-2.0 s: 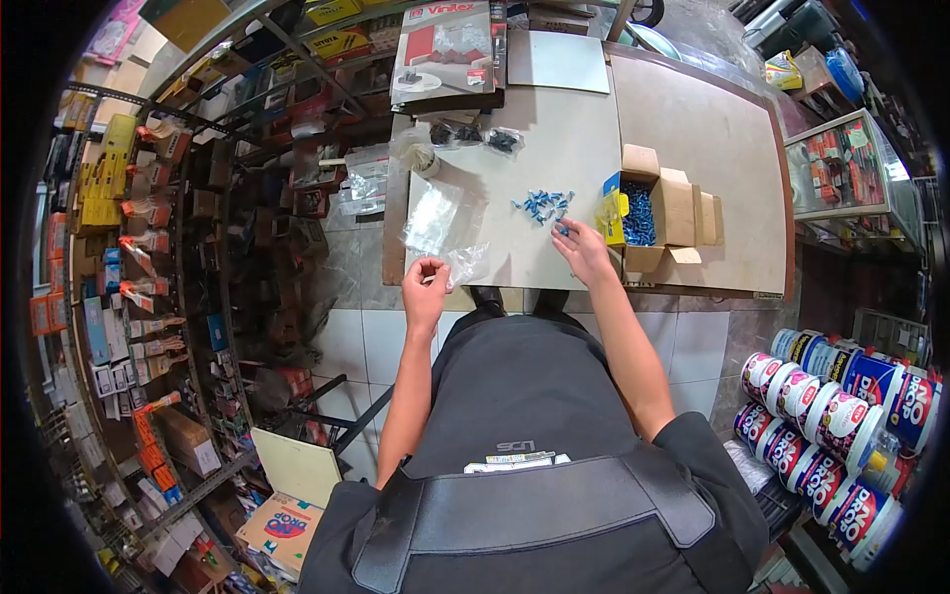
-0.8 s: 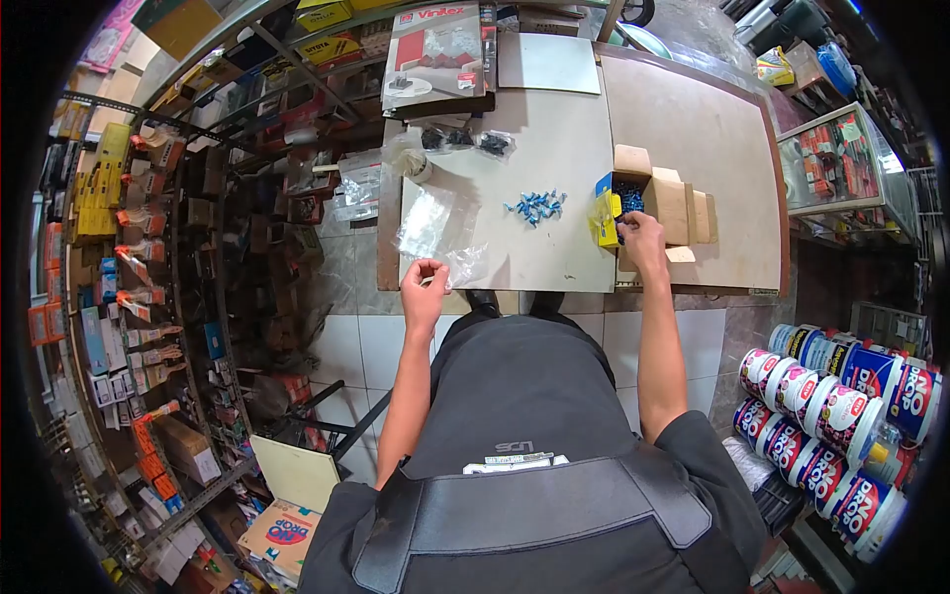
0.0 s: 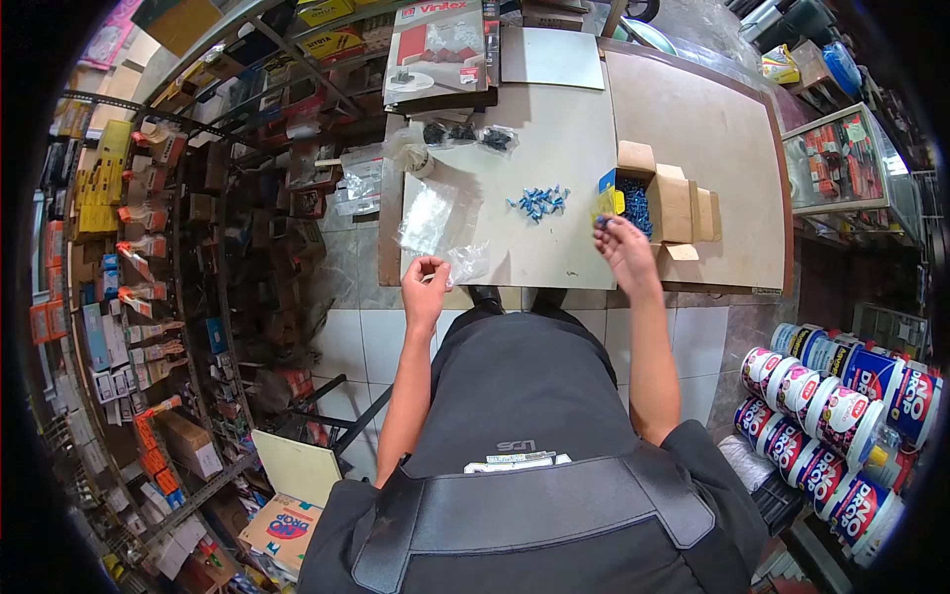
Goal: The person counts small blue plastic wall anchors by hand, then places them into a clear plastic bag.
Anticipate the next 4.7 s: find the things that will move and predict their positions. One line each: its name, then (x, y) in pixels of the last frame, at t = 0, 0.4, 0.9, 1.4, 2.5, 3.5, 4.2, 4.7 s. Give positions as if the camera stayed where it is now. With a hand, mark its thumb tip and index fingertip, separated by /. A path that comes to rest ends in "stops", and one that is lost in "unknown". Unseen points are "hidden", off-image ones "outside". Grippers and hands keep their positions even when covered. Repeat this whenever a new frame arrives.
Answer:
handful of blue wall anchors: (603, 224) (555, 222) hidden hidden hidden hidden hidden hidden
handful of blue wall anchors: hidden hidden hidden hidden (645, 220) (587, 225) hidden hidden
right hand: (611, 223)/(603, 216) (558, 220)/(554, 215) (589, 218)/(583, 206) (620, 226)/(621, 205) (653, 209)/(650, 200) (589, 207)/(579, 199) (625, 219)/(629, 212) (621, 222)/(630, 218)

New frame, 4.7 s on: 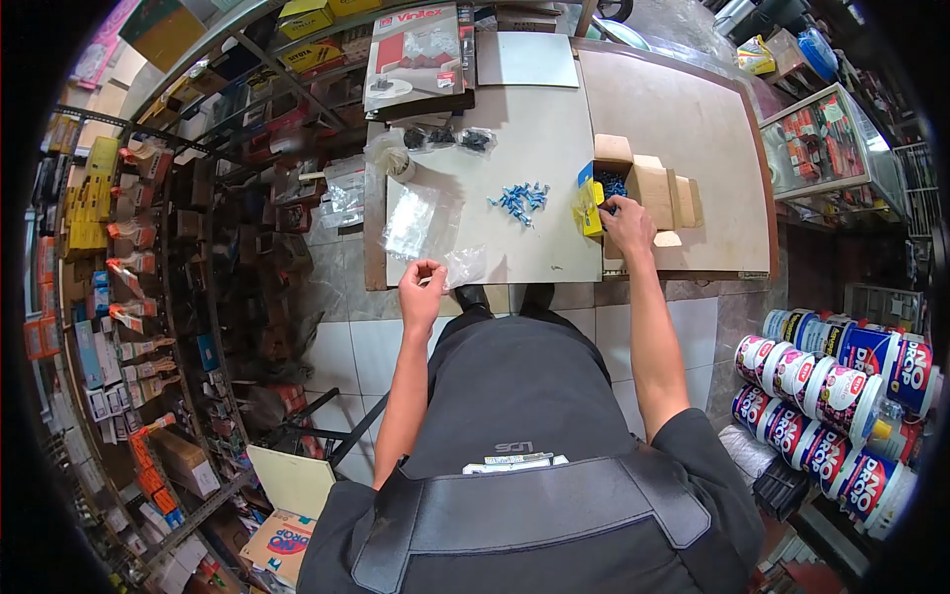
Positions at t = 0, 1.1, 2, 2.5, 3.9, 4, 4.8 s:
handful of blue wall anchors: (606, 208) (554, 229) hidden hidden hidden hidden hidden
handful of blue wall anchors: hidden hidden hidden (615, 205) (548, 220) (567, 218) hidden
right hand: (602, 212)/(610, 208) (557, 207)/(549, 216) (602, 213)/(606, 196) (613, 207)/(615, 203) (553, 220)/(546, 209) (578, 214)/(568, 206) (604, 220)/(608, 215)

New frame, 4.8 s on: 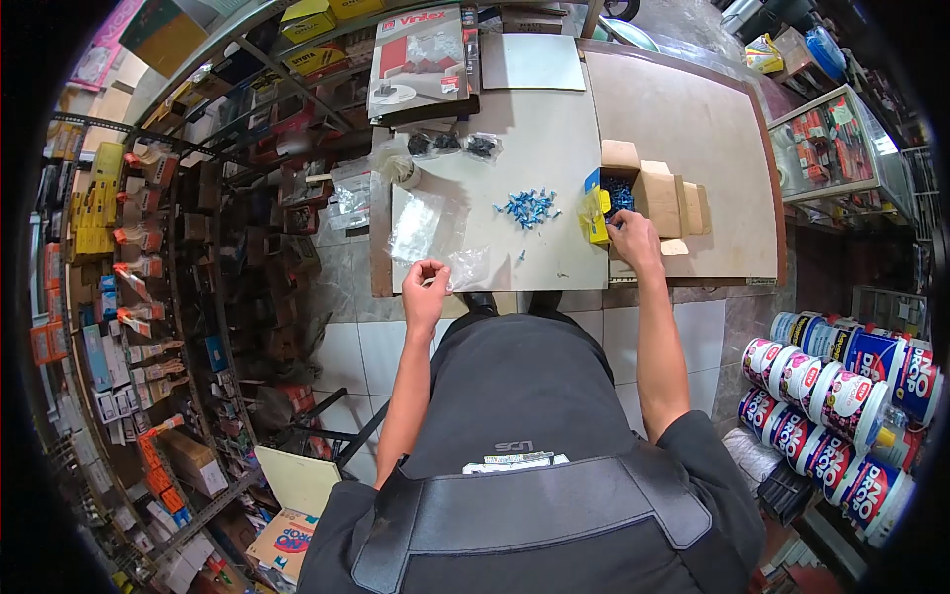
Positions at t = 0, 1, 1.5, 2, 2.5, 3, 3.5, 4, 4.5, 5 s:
handful of blue wall anchors: hidden hidden hidden hidden hidden hidden hidden hidden (629, 206) (561, 229)
right hand: (610, 228)/(614, 222) (624, 211)/(625, 214) (549, 241)/(550, 243) (550, 223)/(545, 214) (536, 248)/(527, 239) (531, 244)/(520, 236) (619, 207)/(621, 189) (610, 221)/(613, 209) (627, 203)/(625, 201) (564, 232)/(562, 229)

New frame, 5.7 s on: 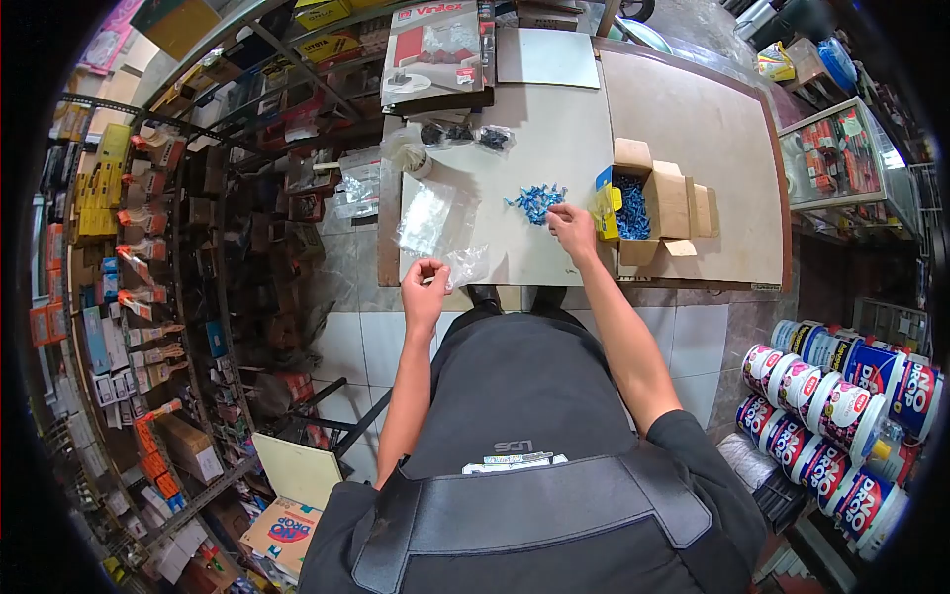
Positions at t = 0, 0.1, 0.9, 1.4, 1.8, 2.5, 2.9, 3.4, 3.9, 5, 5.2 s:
handful of blue wall anchors: hidden hidden hidden (637, 212) (564, 230) hidden hidden hidden hidden hidden hidden
handful of blue wall anchors: hidden hidden hidden hidden hidden hidden hidden hidden (630, 206) (561, 225) (556, 222)
right hand: (547, 214)/(549, 209) (552, 214)/(554, 208) (627, 217)/(633, 207) (636, 199)/(632, 197) (573, 220)/(565, 221) (602, 196)/(593, 179) (625, 222)/(627, 200) (623, 226)/(622, 217) (631, 207)/(633, 204) (568, 228)/(561, 217) (562, 219)/(558, 209)

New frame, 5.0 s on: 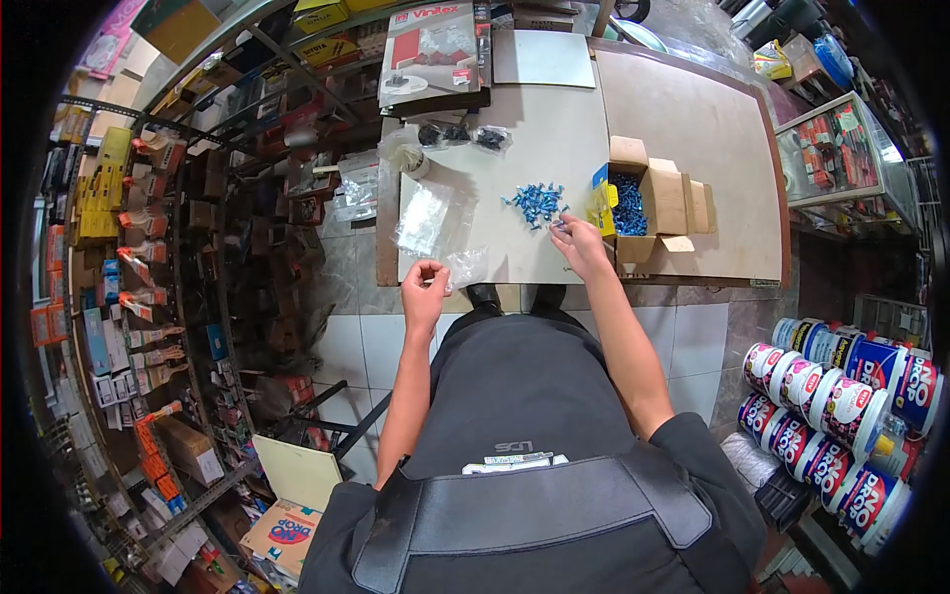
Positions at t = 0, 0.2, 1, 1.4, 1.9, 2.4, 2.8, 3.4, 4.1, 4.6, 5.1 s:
handful of blue wall anchors: hidden hidden hidden hidden hidden (632, 196) (607, 215) (551, 219) hidden hidden hidden
right hand: (565, 226)/(559, 215) (559, 217)/(555, 208) (618, 217)/(619, 202) (614, 220)/(619, 212) (625, 199)/(626, 201) (629, 193)/(630, 208) (616, 202)/(606, 205) (556, 224)/(555, 210) (628, 206)/(629, 187) (619, 216)/(620, 210) (633, 198)/(630, 196)

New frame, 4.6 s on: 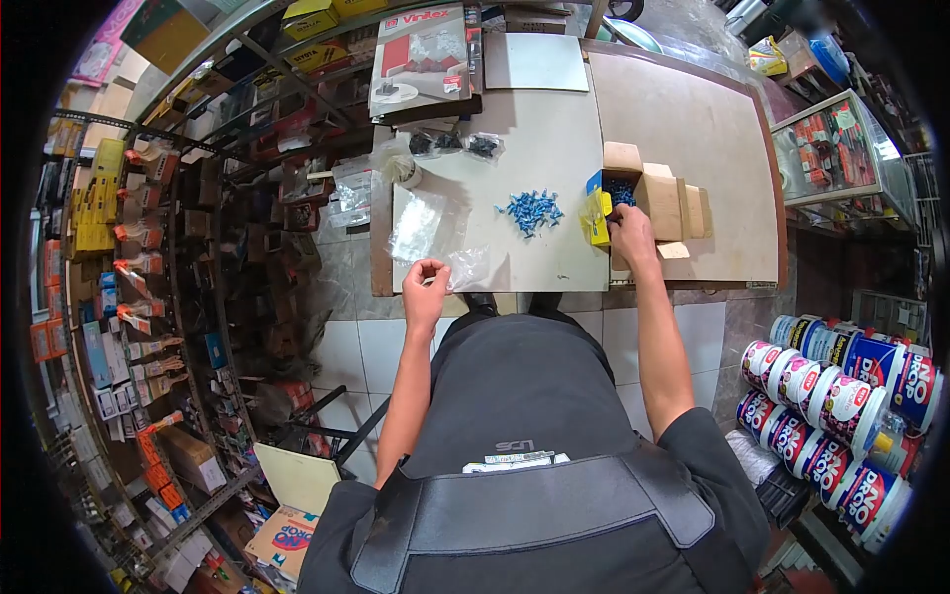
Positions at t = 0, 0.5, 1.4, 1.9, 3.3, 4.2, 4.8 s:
handful of blue wall anchors: hidden (627, 207) (579, 219) (553, 224) hidden hidden hidden
handful of blue wall anchors: hidden hidden hidden hidden (622, 210) (610, 212) (547, 229)
right hand: (613, 223)/(614, 217) (627, 205)/(624, 203) (586, 204)/(577, 202) (566, 218)/(556, 215) (622, 207)/(622, 206) (619, 208)/(612, 203) (556, 223)/(552, 221)

